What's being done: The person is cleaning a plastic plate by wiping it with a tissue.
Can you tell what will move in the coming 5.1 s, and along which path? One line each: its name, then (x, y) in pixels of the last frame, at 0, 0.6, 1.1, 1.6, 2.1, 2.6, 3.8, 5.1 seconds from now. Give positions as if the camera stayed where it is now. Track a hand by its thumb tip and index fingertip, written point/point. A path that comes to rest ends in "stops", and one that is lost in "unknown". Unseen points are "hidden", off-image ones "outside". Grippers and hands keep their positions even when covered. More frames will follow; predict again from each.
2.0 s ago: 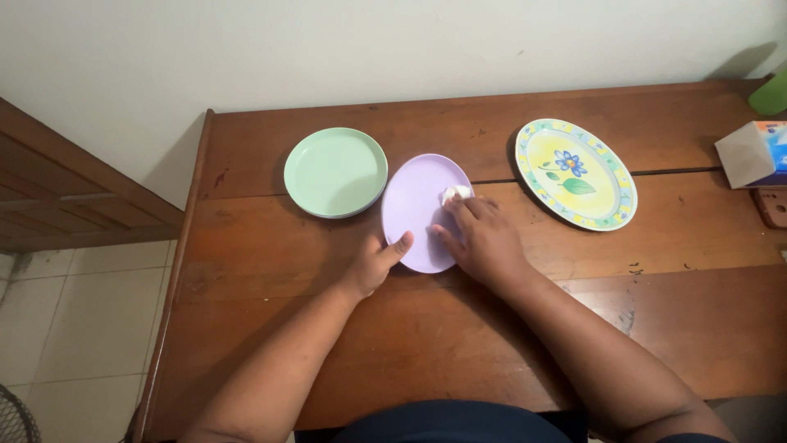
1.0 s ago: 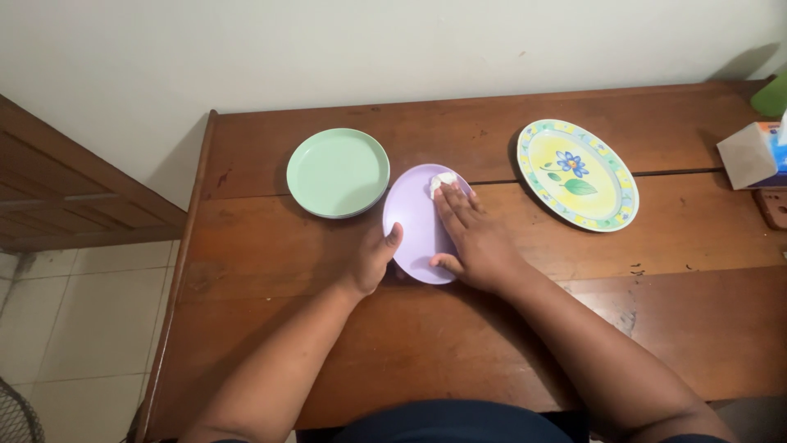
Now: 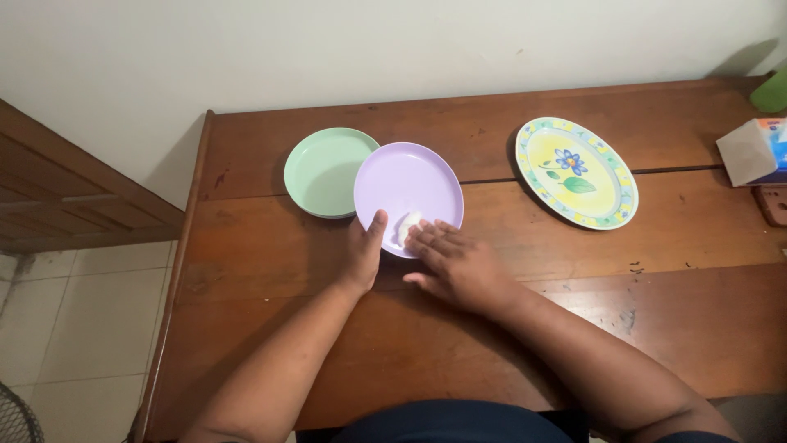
purple plastic plate: (408, 201) (436, 234) (410, 194) (426, 218) (421, 215) (421, 206) (417, 196) (445, 234)
crumpled white tissue: (409, 228) (420, 195) (400, 222) (401, 218) (441, 189) (411, 222) (420, 234) (415, 202)
left hand: (386, 202)/(393, 198) (425, 229)/(424, 227) (379, 204)/(395, 193) (406, 213)/(414, 209) (399, 210)/(410, 214) (405, 224)/(410, 219) (394, 209)/(396, 191) (410, 225)/(413, 239)
right hand: (403, 277)/(407, 243) (410, 272)/(413, 211) (405, 278)/(399, 236) (408, 308)/(396, 237) (421, 261)/(433, 198) (406, 283)/(406, 241) (409, 259)/(415, 252) (418, 277)/(410, 214)

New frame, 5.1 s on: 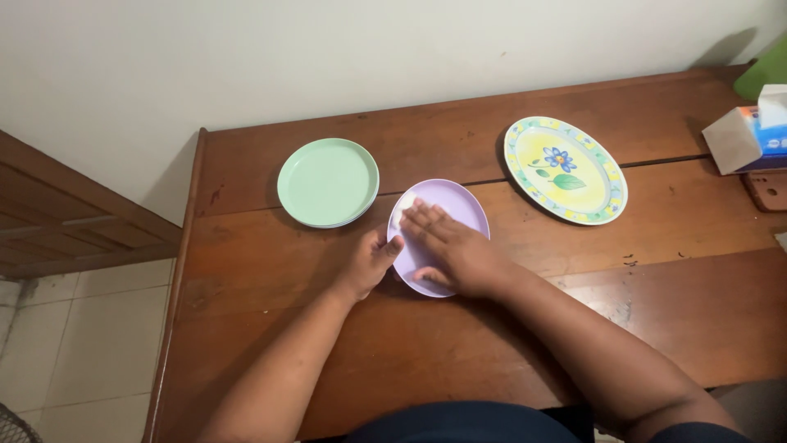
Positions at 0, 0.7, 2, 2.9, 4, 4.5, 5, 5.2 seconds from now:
purple plastic plate: (438, 237) (420, 224) (410, 225) (428, 244) (423, 236) (397, 214) (416, 220) (429, 232)
crumpled white tissue: (405, 208) (402, 263) (418, 197) (413, 202) (424, 193) (414, 235) (381, 238) (386, 216)
left hand: (402, 230)/(406, 244) (368, 207)/(392, 199) (361, 205)/(381, 195) (383, 230)/(401, 225) (385, 220)/(405, 216) (349, 202)/(367, 194) (364, 202)/(383, 195) (389, 218)/(400, 207)
right hand: (411, 281)/(401, 220) (413, 285)/(404, 270) (412, 280)/(410, 210) (403, 267)/(407, 211) (406, 268)/(415, 199) (407, 275)/(409, 248) (391, 312)/(384, 259) (395, 307)/(383, 240)

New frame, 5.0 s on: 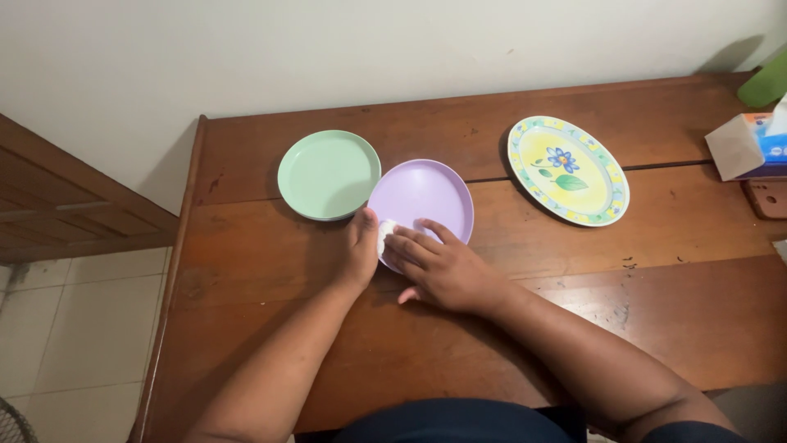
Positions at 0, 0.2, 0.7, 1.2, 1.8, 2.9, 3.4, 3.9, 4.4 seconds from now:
purple plastic plate: (421, 218) (433, 230) (414, 220) (408, 207) (425, 227) (421, 224) (416, 219) (427, 233) (397, 209)
crumpled white tissue: (386, 235) (391, 213) (435, 191) (393, 233) (420, 188) (426, 185) (389, 236) (422, 188) (426, 223)
left hand: (369, 197)/(387, 192) (393, 215)/(404, 204) (365, 195)/(383, 190) (356, 200)/(370, 189) (385, 205)/(398, 193) (374, 205)/(397, 200) (361, 201)/(382, 194) (391, 219)/(404, 205) (343, 206)/(366, 190)
right hand: (394, 309)/(388, 256) (398, 305)/(388, 236) (417, 267)/(430, 201) (397, 292)/(398, 255) (410, 275)/(415, 204) (414, 268)/(419, 202) (394, 287)/(388, 252) (410, 272)/(415, 198) (403, 267)/(417, 230)

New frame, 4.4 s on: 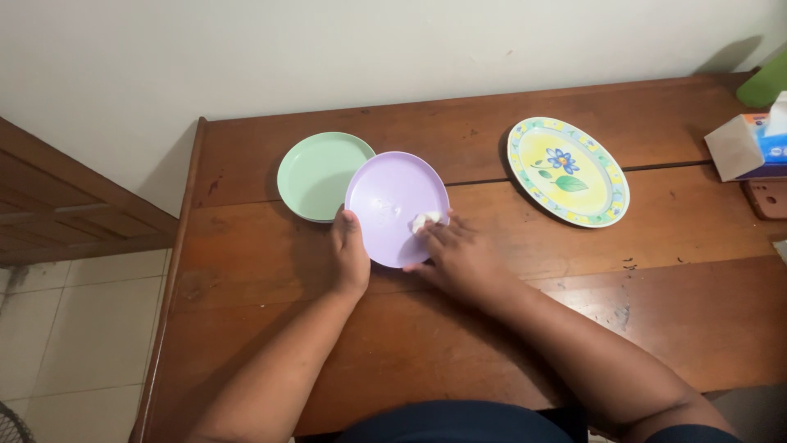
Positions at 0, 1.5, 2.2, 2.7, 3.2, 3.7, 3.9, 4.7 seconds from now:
purple plastic plate: (397, 209) (421, 222) (415, 219) (413, 217) (406, 216) (423, 222) (421, 222) (415, 212)
crumpled white tissue: (425, 223) (393, 215) (391, 226) (421, 193) (419, 245) (393, 216) (410, 196) (405, 215)
left hand: (343, 206)/(366, 190) (372, 200)/(390, 196) (363, 207)/(380, 207) (365, 202)/(384, 201) (354, 197)/(380, 196) (385, 201)/(398, 195) (374, 199)/(389, 193) (391, 208)/(387, 201)
right hand: (403, 267)/(417, 230) (395, 288)/(388, 232) (396, 290)/(387, 246) (414, 251)/(413, 207) (405, 269)/(412, 265) (397, 293)/(388, 235) (406, 275)/(406, 213) (404, 262)/(404, 238)

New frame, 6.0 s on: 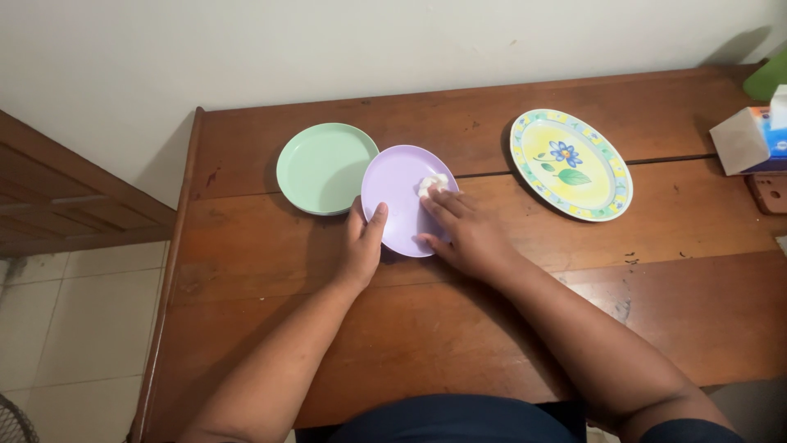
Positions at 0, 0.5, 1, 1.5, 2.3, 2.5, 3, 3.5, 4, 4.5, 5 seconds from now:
purple plastic plate: (411, 201) (430, 210) (422, 211) (424, 213) (427, 219) (437, 235) (405, 205) (420, 212) (420, 212) (415, 213) (426, 219)
crumpled white tissue: (432, 186) (401, 193) (408, 193) (413, 186) (393, 217) (409, 196) (423, 201) (391, 222) (395, 212) (418, 192) (403, 199)
left hand: (385, 200)/(387, 195) (404, 204)/(405, 189) (385, 196)/(386, 174) (387, 198)/(388, 180) (382, 208)/(393, 194) (402, 217)/(411, 200) (363, 197)/(367, 186) (375, 197)/(387, 184) (371, 199)/(383, 185) (370, 197)/(378, 187) (384, 198)/(396, 187)
right hand: (422, 238)/(424, 201) (405, 264)/(398, 213) (407, 263)/(403, 216) (410, 262)/(406, 207) (398, 276)/(388, 241) (406, 263)/(401, 212) (413, 245)/(415, 214) (399, 274)/(387, 244) (404, 264)/(391, 231) (414, 242)/(410, 213) (407, 256)/(396, 219)

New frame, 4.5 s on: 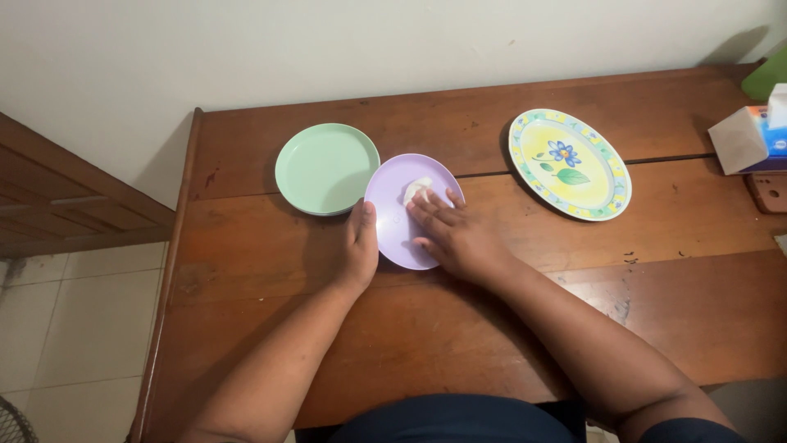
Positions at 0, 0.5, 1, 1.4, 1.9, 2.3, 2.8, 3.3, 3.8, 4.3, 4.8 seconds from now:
purple plastic plate: (414, 212) (425, 218) (407, 206) (409, 207) (421, 211) (432, 218) (429, 204) (403, 182) (405, 179) (427, 206) (431, 206)
crumpled white tissue: (417, 191) (402, 198) (438, 206) (414, 244) (392, 222) (395, 201) (428, 173) (430, 197) (438, 196) (442, 171) (403, 196)
left hand: (369, 196)/(377, 186) (382, 197)/(395, 186) (366, 193)/(372, 187) (367, 192)/(370, 189) (376, 192)/(386, 185) (397, 208)/(401, 189) (413, 221)/(400, 197) (391, 210)/(376, 190) (384, 222)/(376, 192) (396, 239)/(386, 191) (397, 238)/(392, 189)
right hand: (413, 241)/(409, 212) (406, 255)/(395, 218) (428, 230)/(433, 222) (411, 268)/(418, 264) (397, 276)/(389, 246) (404, 285)/(393, 222) (417, 241)/(420, 189) (420, 237)/(423, 212) (423, 224)/(436, 212) (421, 232)/(434, 182) (406, 256)/(399, 214)

